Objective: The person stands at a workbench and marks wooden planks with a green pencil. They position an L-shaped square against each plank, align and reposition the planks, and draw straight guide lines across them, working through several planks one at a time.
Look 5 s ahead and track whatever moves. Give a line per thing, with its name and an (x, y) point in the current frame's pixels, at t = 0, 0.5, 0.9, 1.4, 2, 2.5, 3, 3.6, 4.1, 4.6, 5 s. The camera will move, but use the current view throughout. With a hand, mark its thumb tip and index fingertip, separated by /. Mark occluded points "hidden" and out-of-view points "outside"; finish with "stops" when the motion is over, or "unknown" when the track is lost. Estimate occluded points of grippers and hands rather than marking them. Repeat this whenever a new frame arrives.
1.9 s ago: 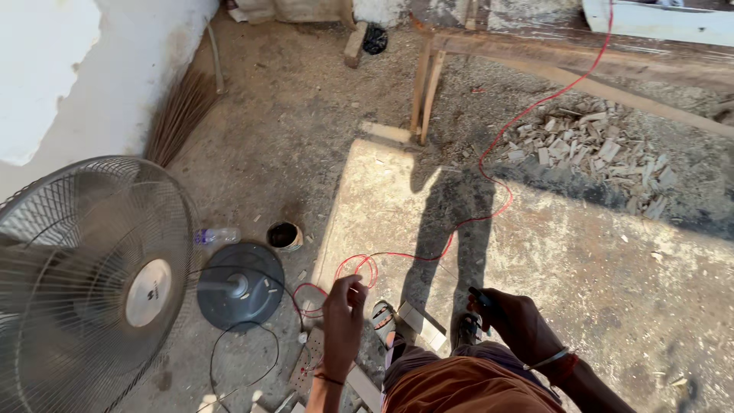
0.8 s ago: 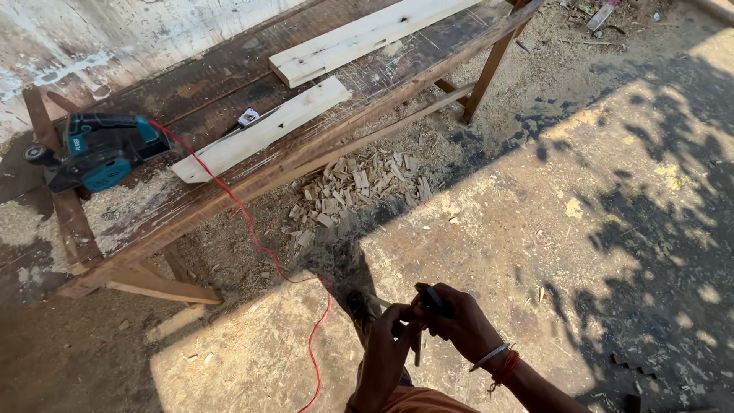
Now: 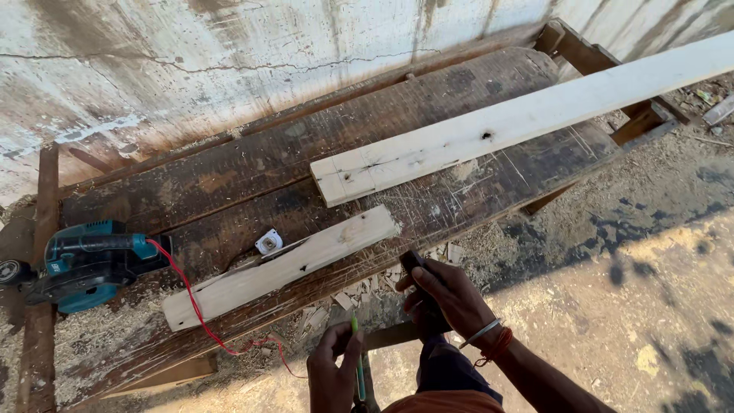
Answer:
black L-shaped try square: (390, 335) (389, 275) (296, 215) (275, 208) (370, 228) (416, 165) (404, 157) stops
green pencil: (358, 358) (371, 253) (277, 194) (258, 190) (360, 201) (385, 181) (403, 197) (418, 199) (479, 198) (447, 188) (446, 189)
left hand: (358, 334)/(355, 328) (375, 255)/(369, 260) (280, 196)/(275, 202) (263, 190)/(257, 196) (365, 201)/(358, 207) (400, 184)/(390, 174) (413, 213)/(423, 178) (411, 219)/(421, 186) (413, 215)/(419, 189) stops
right hand: (420, 270)/(403, 270) (422, 204)/(404, 220) (380, 259)/(375, 224) (383, 255)/(387, 229) (418, 227)/(409, 210) (444, 193)/(435, 200) (437, 191)/(431, 198) (445, 196)/(439, 201) (470, 214)/(470, 213) (430, 199)/(428, 200) (430, 200)/(428, 200)

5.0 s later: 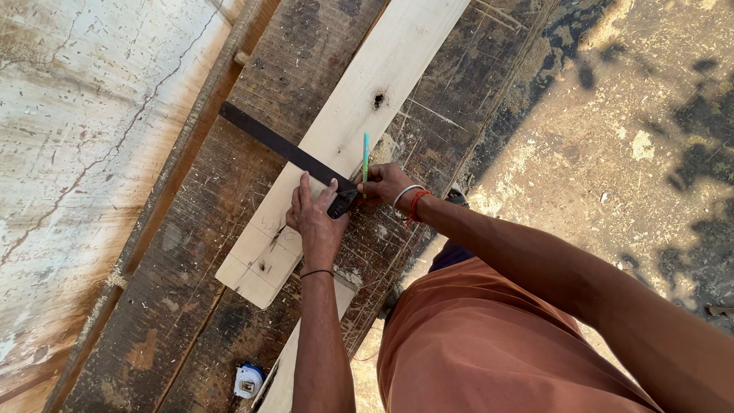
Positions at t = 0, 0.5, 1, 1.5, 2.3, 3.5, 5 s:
black L-shaped try square: (300, 158) (303, 160) (302, 160) (303, 161) (302, 161) (309, 173) (194, 279)
green pencil: (366, 159) (367, 158) (364, 162) (366, 158) (364, 177) (347, 191) (339, 260)
left hand: (349, 220)/(336, 187) (349, 220)/(337, 188) (349, 218)/(337, 186) (348, 220)/(335, 186) (347, 220)/(335, 187) (340, 238)/(338, 211) (271, 410)/(255, 408)
right hand: (357, 186)/(355, 185) (350, 164)/(347, 161) (350, 171)/(348, 169) (354, 167)/(349, 165) (355, 185)/(352, 181) (348, 203)/(358, 212) (353, 284)/(330, 254)

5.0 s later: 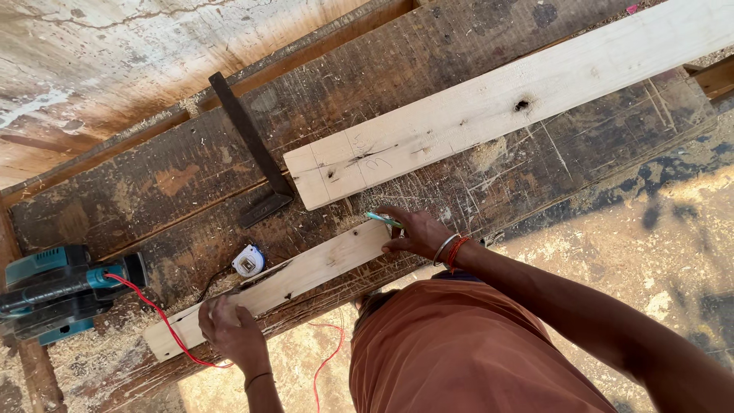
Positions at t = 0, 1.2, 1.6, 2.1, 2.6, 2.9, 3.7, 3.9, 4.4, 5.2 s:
black L-shaped try square: (259, 153) (249, 158) (330, 152) (376, 137) (370, 133) stops
green pencil: (384, 220) (448, 195) (396, 194) (424, 176) (401, 177) (396, 178) stops
left hand: (237, 309)/(225, 298) (269, 191)/(259, 182) (354, 199)/(356, 184) (395, 190)/(403, 186) (389, 185)/(395, 177) (386, 186)/(393, 179) (385, 186)/(391, 179) (385, 186)/(390, 179) (384, 187)/(390, 180) (388, 188)/(370, 180)
right hand: (384, 248)/(379, 211) (438, 203)/(442, 209) (398, 220)/(391, 183) (435, 184)/(424, 166) (415, 181)/(389, 166) (411, 181)/(384, 167) stops

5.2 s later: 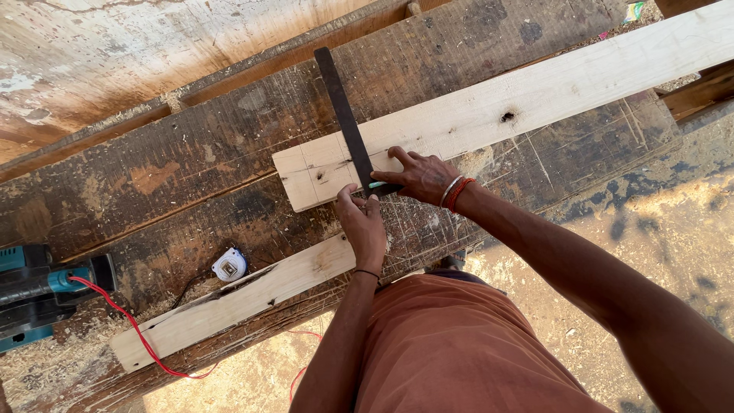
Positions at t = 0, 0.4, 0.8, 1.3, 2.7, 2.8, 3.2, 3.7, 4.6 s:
black L-shaped try square: (352, 138) (352, 137) (351, 137) (353, 139) (340, 156) (317, 182) (226, 197) (211, 182) (211, 182)
green pencil: (378, 184) (375, 185) (352, 189) (346, 179) (333, 273) (341, 267) (261, 265) (234, 302) (228, 344)
short pale wooden plank: (250, 294) (250, 294) (250, 294) (250, 294) (250, 294) (250, 294) (250, 294) (269, 285) (350, 267)
left hand: (374, 196)/(356, 187) (380, 191)/(373, 186) (319, 191)/(319, 194) (346, 184)/(343, 187) (324, 223)/(335, 230) (337, 224)/(343, 230) (247, 232)/(249, 230) (228, 270)/(227, 262) (229, 305)/(224, 306)
right hand: (393, 194)/(370, 175) (391, 195)/(368, 176) (393, 193)/(369, 178) (394, 190)/(371, 175) (376, 215)/(362, 193) (361, 231)/(345, 210) (392, 231)/(386, 210) (365, 258)/(346, 227) (476, 233)/(463, 200)

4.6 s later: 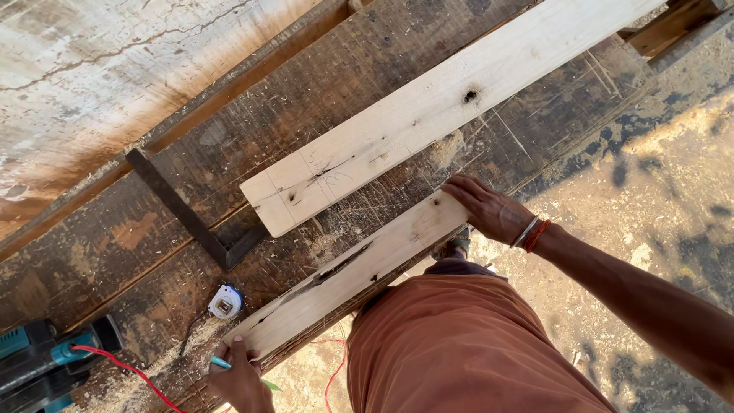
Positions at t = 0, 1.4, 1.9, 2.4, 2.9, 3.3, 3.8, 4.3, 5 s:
green pencil: (244, 374) (250, 345) (241, 335) (249, 335) (250, 335) (251, 334) (252, 334) (248, 334) (246, 336)
short pale wooden plank: (347, 274) (339, 233) (331, 230) (329, 230) (329, 229) (328, 230) (328, 228) (325, 229) (324, 232)
left hand: (237, 337)/(234, 338) (233, 320)/(228, 312) (223, 311)/(215, 303) (221, 314)/(229, 308) (222, 313)/(230, 306) (222, 312)/(229, 304) (223, 312)/(228, 308) (216, 315)/(225, 310) (212, 321)/(223, 316)
right hand: (464, 216)/(443, 186) (445, 181)/(439, 152) (439, 185)/(435, 156) (438, 183)/(432, 151) (439, 180)/(433, 150) (440, 180)/(433, 149) (441, 179)/(439, 147) (439, 182)/(441, 153) (437, 187)/(438, 157)

